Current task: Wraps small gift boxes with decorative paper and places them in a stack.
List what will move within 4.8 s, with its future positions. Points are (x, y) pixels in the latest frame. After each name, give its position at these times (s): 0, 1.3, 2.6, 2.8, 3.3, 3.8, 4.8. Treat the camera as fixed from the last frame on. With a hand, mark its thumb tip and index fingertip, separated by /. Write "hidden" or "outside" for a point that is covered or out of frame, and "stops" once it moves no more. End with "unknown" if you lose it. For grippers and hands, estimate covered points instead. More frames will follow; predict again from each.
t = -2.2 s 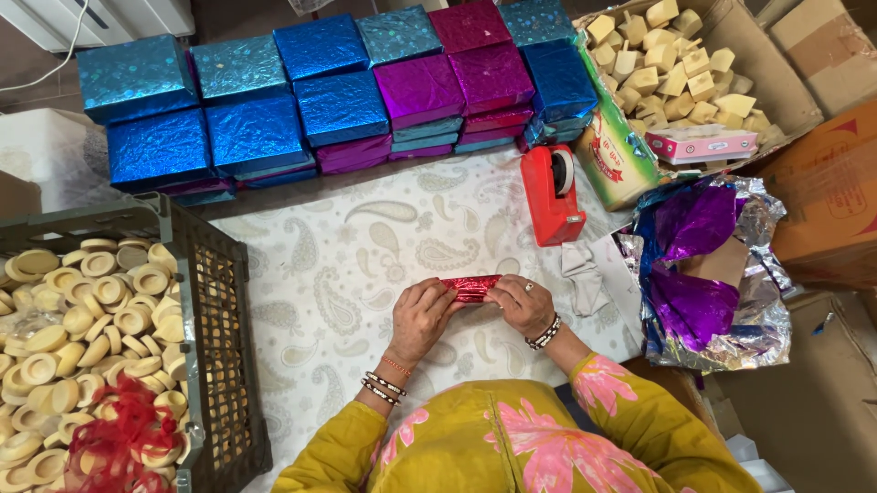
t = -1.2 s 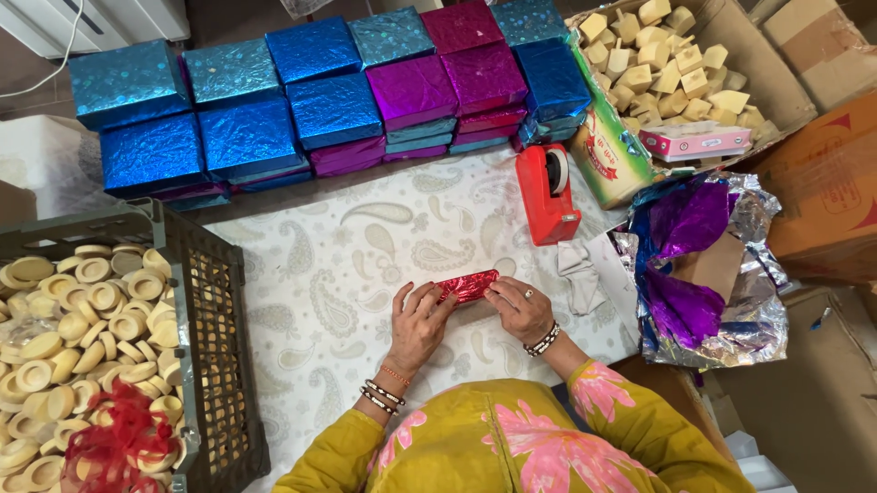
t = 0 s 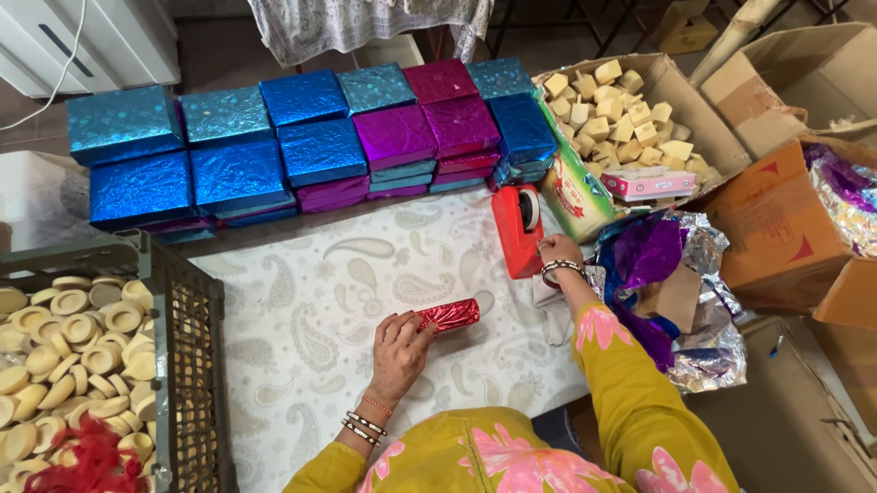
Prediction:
piece of clear tape: hidden hidden hidden hidden (546, 260) (547, 270) (461, 327)
right hand: (540, 241)/(543, 244) (545, 252)/(550, 250) (546, 261)/(546, 266) (545, 262)/(546, 268) (545, 259)/(543, 264) (546, 275)/(545, 273) (459, 327)/(462, 333)

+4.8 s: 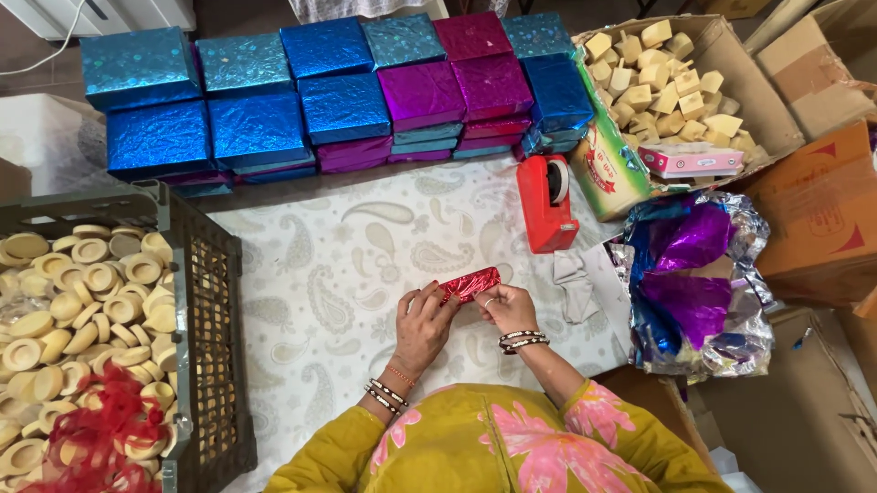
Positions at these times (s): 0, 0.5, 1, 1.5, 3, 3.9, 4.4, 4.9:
red foil-wrapped gift box: (466, 288) (466, 287) (465, 289) (460, 291) (444, 284) (445, 274) (435, 275) (345, 205)
left hand: (452, 309)/(455, 296) (451, 308)/(454, 296) (449, 310)/(452, 297) (444, 310)/(445, 298) (414, 314)/(404, 287) (420, 311)/(419, 303) (413, 308)/(412, 305) (327, 245)/(325, 242)
right hand: (478, 295)/(480, 302) (478, 296)/(485, 309) (490, 300)/(492, 303) (481, 306)/(485, 265) (491, 294)/(494, 275) (485, 294)/(487, 275) (481, 285)/(477, 274) (484, 290)/(477, 290)

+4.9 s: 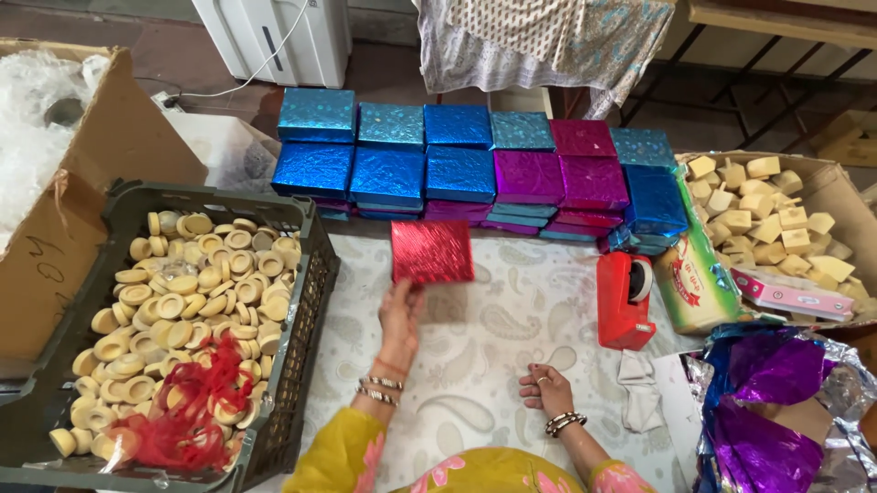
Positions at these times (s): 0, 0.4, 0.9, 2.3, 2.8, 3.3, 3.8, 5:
red foil-wrapped gift box: (432, 252) (363, 172) (339, 168) (316, 163) stops
left hand: (407, 282)/(405, 279) (349, 192)/(348, 193) (352, 185)/(322, 208) (452, 277)/(452, 249) (473, 358)/(469, 327) (471, 357)/(494, 366) (478, 377)/(504, 393) (469, 377)/(485, 380)
right hand: (537, 368)/(529, 367) (533, 370)/(526, 369) (531, 375)/(524, 374) (534, 375)/(527, 373) (527, 378)/(522, 370) (515, 396)/(505, 404) (530, 402)/(511, 407) (512, 411)/(499, 415)

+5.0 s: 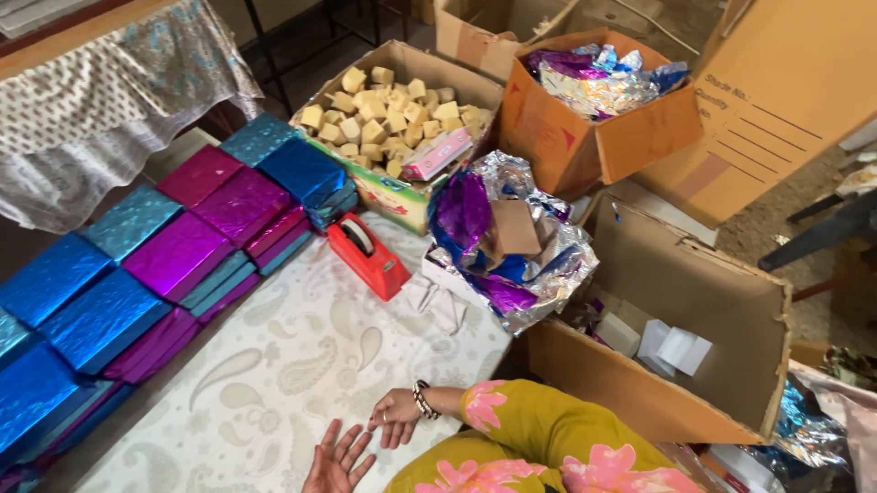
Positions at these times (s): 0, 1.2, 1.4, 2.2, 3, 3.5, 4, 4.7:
left hand: (317, 442)/(338, 421) (316, 431)/(315, 424) (362, 412)/(348, 401) (426, 393)/(395, 374) (416, 390)/(389, 372) (409, 357)/(371, 355) (390, 359)/(358, 358) (377, 334)/(347, 331)
right hand: (372, 420)/(371, 431) (556, 360)/(561, 333) (554, 352)/(560, 345) (572, 341)/(586, 332) (557, 349)/(568, 340) (550, 379)/(544, 375) (535, 322)/(537, 312) (627, 395)/(629, 397)

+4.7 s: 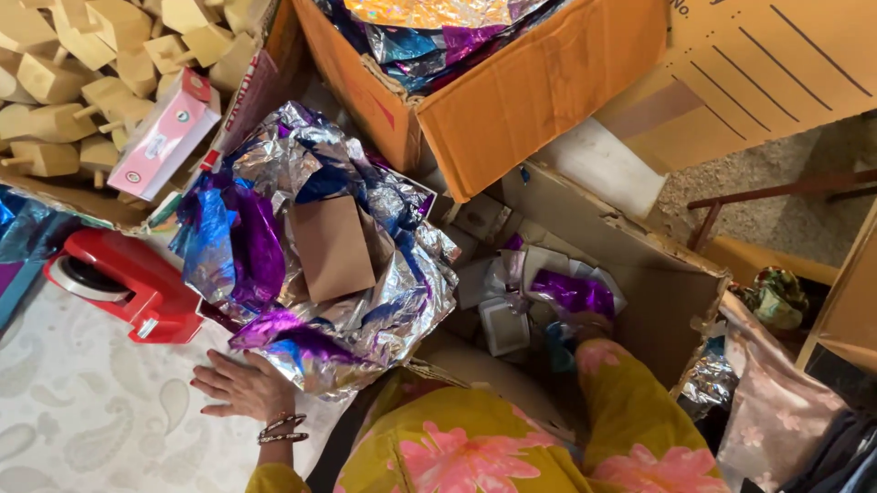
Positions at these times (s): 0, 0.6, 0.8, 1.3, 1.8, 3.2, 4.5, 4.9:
small white box with beige panel: (504, 326) (504, 326) (504, 326) (499, 329) (493, 332) (468, 335) outside outside
purple and silver foil sheet: (571, 292) (588, 264) (547, 287) stops
left hand: (245, 354)/(207, 355) (246, 350)/(205, 353) (261, 349)/(206, 356) (278, 347)/(213, 356) (273, 344)/(211, 353) (243, 369)/(200, 372) outside/(209, 488) outside/(218, 488)
right hand: (573, 322)/(576, 321) (531, 282)/(542, 263) (492, 307)/(487, 300) (503, 332)/(506, 319) (511, 329)/(512, 309) (531, 275)/(505, 269) (312, 445)/(301, 416) (289, 434)/(289, 407)

